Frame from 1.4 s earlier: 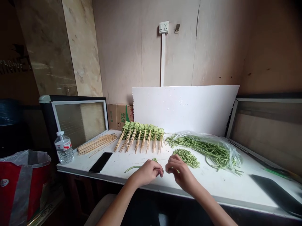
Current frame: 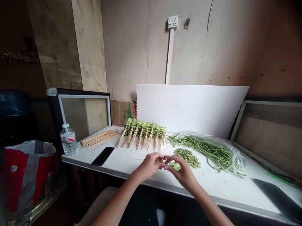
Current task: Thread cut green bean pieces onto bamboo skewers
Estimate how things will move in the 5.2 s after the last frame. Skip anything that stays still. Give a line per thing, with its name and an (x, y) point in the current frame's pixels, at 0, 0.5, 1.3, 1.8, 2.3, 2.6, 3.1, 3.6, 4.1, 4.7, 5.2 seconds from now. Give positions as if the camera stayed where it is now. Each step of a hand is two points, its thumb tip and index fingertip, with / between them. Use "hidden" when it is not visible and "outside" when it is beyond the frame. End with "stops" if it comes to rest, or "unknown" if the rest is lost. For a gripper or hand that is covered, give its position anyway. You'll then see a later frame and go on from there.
long green bean, snapped shorter: (163, 162) (162, 161) (165, 167) (161, 161) (162, 162) (160, 161) (146, 154) (155, 160) (164, 162) (163, 162) (166, 167)
left hand: (165, 165)/(166, 161) (164, 163)/(163, 158) (162, 169)/(166, 176) (166, 163)/(168, 164) (164, 162)/(168, 167) (160, 160)/(164, 163) (155, 150)/(155, 155) (158, 158)/(161, 159) (167, 163)/(167, 151) (164, 161)/(168, 163) (165, 166)/(170, 173)
right hand: (165, 166)/(164, 158) (169, 162)/(166, 162) (169, 166)/(165, 170) (168, 164)/(167, 162) (167, 163)/(168, 165) (169, 163)/(169, 163) (177, 159)/(175, 159) (176, 158)/(173, 155) (169, 161)/(167, 159) (170, 162)/(169, 162) (169, 164)/(169, 168)

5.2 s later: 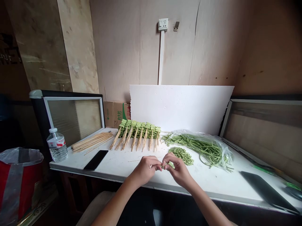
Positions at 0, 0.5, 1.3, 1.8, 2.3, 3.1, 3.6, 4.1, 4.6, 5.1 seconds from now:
long green bean, snapped shorter: (159, 166) (149, 158) (154, 160) (157, 161) (158, 168) (144, 159) (145, 162) (154, 168) (155, 158) (158, 161)
left hand: (159, 166)/(164, 172) (151, 155)/(156, 157) (157, 161)/(159, 155) (158, 163)/(160, 162) (156, 167)/(159, 174) (151, 157)/(153, 162) (151, 152)/(153, 157) (159, 159)/(157, 155) (157, 157)/(154, 155) (161, 161)/(159, 159)
right hand: (162, 163)/(162, 167) (169, 158)/(168, 161) (167, 156)/(164, 158) (163, 160)/(163, 160) (162, 165)/(161, 170) (171, 158)/(170, 159) (171, 159)/(168, 160) (161, 160)/(158, 154) (161, 160)/(160, 160) (162, 161)/(160, 162)

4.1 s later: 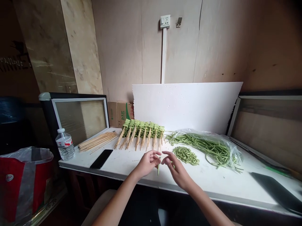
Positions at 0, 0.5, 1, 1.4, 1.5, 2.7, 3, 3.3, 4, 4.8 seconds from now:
bamboo skewer with green bean pieces: (155, 159) (155, 159) (155, 159) (155, 159) (155, 159) (155, 159) (155, 159) (155, 159) (152, 159) (165, 149)
long green bean, snapped shorter: (158, 168) (159, 157) (162, 161) (163, 161) (163, 162) hidden hidden hidden (154, 167) (154, 167)
cut green bean piece: hidden hidden hidden hidden hidden hidden hidden hidden (175, 155) (186, 148)
left hand: (163, 159)/(161, 155) (162, 157)/(158, 155) (166, 161)/(164, 159) (167, 161)/(168, 167) (166, 161)/(166, 170) (158, 159)/(161, 165) (152, 162)/(157, 162) (153, 164)/(156, 164) (141, 159)/(143, 161) (148, 152)/(152, 154)
right hand: (166, 160)/(162, 154) (166, 160)/(164, 160) (166, 161)/(165, 162) (168, 162)/(166, 162) (169, 162)/(166, 163) (176, 155)/(176, 157) (174, 155)/(172, 153) (172, 159)/(174, 161) (175, 155)/(174, 156) (189, 146)/(185, 146)

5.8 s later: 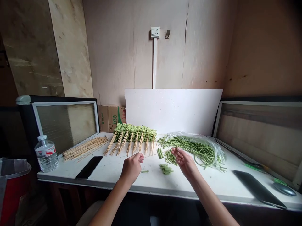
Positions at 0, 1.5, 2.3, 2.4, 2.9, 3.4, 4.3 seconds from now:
bamboo skewer with green bean pieces: (154, 154) (153, 156) (155, 157) (155, 157) (155, 157) (153, 155) (144, 149)
cut green bean piece: (176, 149) (172, 151) (166, 154) (165, 154) (165, 154) (163, 152) hidden
left hand: (138, 159)/(143, 160) (135, 161)/(143, 159) (138, 161)/(145, 160) (138, 160)/(145, 160) (139, 160)/(145, 160) (140, 158)/(144, 159) (134, 154)/(136, 155)
right hand: (178, 148)/(175, 148) (173, 152)/(171, 152) (163, 158)/(165, 151) (163, 158)/(167, 148) (164, 158)/(172, 144) (163, 157)/(162, 157) (148, 167)/(146, 169)

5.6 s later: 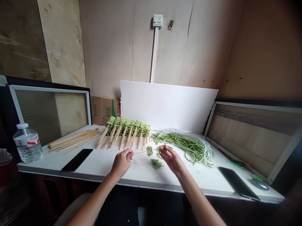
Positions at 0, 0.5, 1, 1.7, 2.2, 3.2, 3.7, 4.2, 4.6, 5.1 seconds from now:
long green bean, snapped shorter: (165, 146) (165, 146) (164, 147) (158, 153) hidden hidden hidden hidden hidden hidden
right hand: (166, 146)/(164, 147) (166, 146)/(164, 146) (165, 147)/(163, 147) (159, 152)/(158, 152) (158, 154)/(158, 152) (167, 148)/(165, 148) (169, 147)/(166, 146) (169, 147)/(165, 147) (167, 147)/(165, 148) (165, 148)/(163, 149)

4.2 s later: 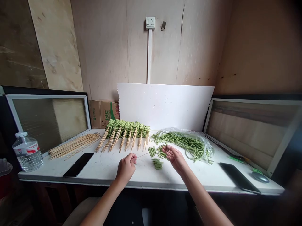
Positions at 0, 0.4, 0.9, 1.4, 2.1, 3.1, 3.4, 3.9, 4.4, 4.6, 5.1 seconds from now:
cut green bean piece: (167, 146) (165, 148) (163, 147) (156, 149) hidden hidden hidden hidden hidden hidden hidden
cut green bean piece: hidden hidden hidden hidden (161, 161) (164, 147) (165, 147) (164, 148) (163, 148) (162, 149) (158, 151)
right hand: (169, 146)/(165, 147) (167, 147)/(165, 148) (165, 148)/(163, 148) (159, 151)/(157, 150) (161, 160)/(159, 160) (167, 148)/(163, 149) (167, 148)/(163, 149) (166, 148)/(162, 150) (164, 148)/(162, 150) (163, 149)/(161, 150) (160, 150)/(158, 151)

